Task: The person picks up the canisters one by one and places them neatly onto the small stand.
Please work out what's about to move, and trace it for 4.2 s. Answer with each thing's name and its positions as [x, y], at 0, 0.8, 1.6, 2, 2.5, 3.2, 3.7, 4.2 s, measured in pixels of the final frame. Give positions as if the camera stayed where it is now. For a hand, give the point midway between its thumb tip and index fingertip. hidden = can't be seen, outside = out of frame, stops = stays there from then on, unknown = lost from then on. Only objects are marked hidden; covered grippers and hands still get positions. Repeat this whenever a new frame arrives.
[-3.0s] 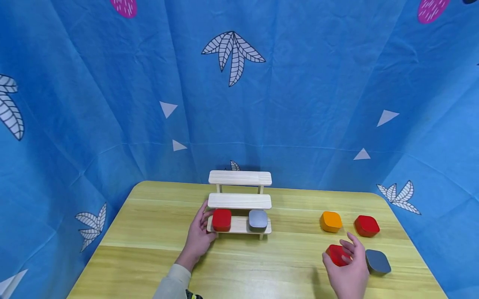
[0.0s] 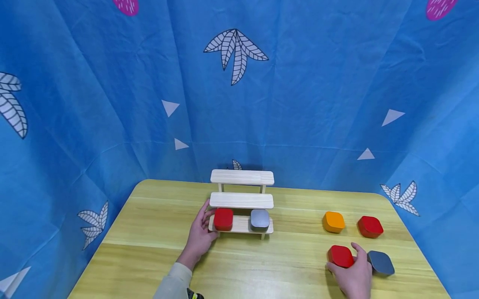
red square canister: [341, 257] [342, 255] [335, 249] [326, 245] [317, 240] [312, 236] [309, 232] [305, 231]
right hand: [340, 252] [344, 252] [338, 246] [329, 242] [320, 236] [316, 232] [312, 228] [308, 226]

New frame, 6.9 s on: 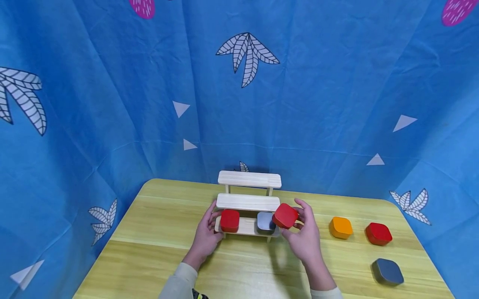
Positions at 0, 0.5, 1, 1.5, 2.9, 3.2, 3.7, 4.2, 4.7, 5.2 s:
red square canister: [285, 217] [279, 212] [272, 208] [267, 206] [256, 202] [253, 202] [250, 200] [246, 200] [241, 198] [237, 198]
right hand: [288, 214] [282, 209] [275, 205] [270, 202] [259, 199] [257, 198] [253, 197] [250, 196] [245, 195] [241, 193]

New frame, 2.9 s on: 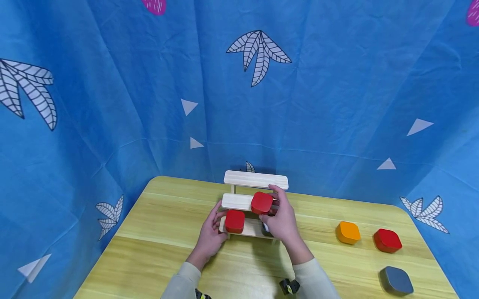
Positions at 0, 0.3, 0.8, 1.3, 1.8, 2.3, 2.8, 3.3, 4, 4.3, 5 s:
red square canister: [262, 203] [260, 203] [256, 201] [252, 201] [248, 199] [244, 199] [241, 198] stops
right hand: [266, 200] [264, 199] [260, 198] [256, 197] [251, 196] [247, 194] [245, 192] [244, 190] [244, 192] [246, 192] [253, 194]

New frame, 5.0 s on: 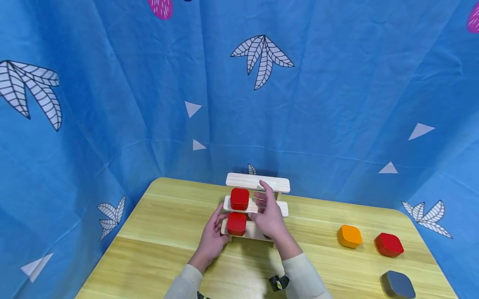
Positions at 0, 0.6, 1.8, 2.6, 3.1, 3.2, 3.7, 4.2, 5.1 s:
right hand: [255, 196] [263, 197] [284, 201] [299, 205] [308, 210] [309, 210] [321, 213] [333, 218] [345, 225]

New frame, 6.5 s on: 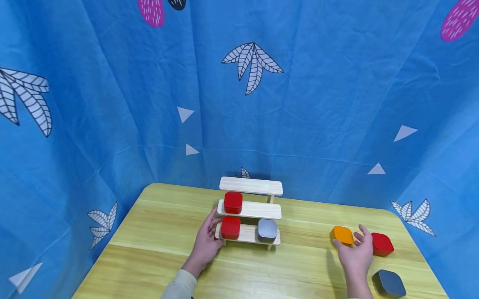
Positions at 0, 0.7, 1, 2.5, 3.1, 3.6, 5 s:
orange square canister: [342, 236] [342, 236] [344, 235] [343, 234] [341, 230] [333, 225] [318, 214]
right hand: [349, 231] [348, 232] [348, 231] [346, 230] [344, 226] [337, 222] [322, 212]

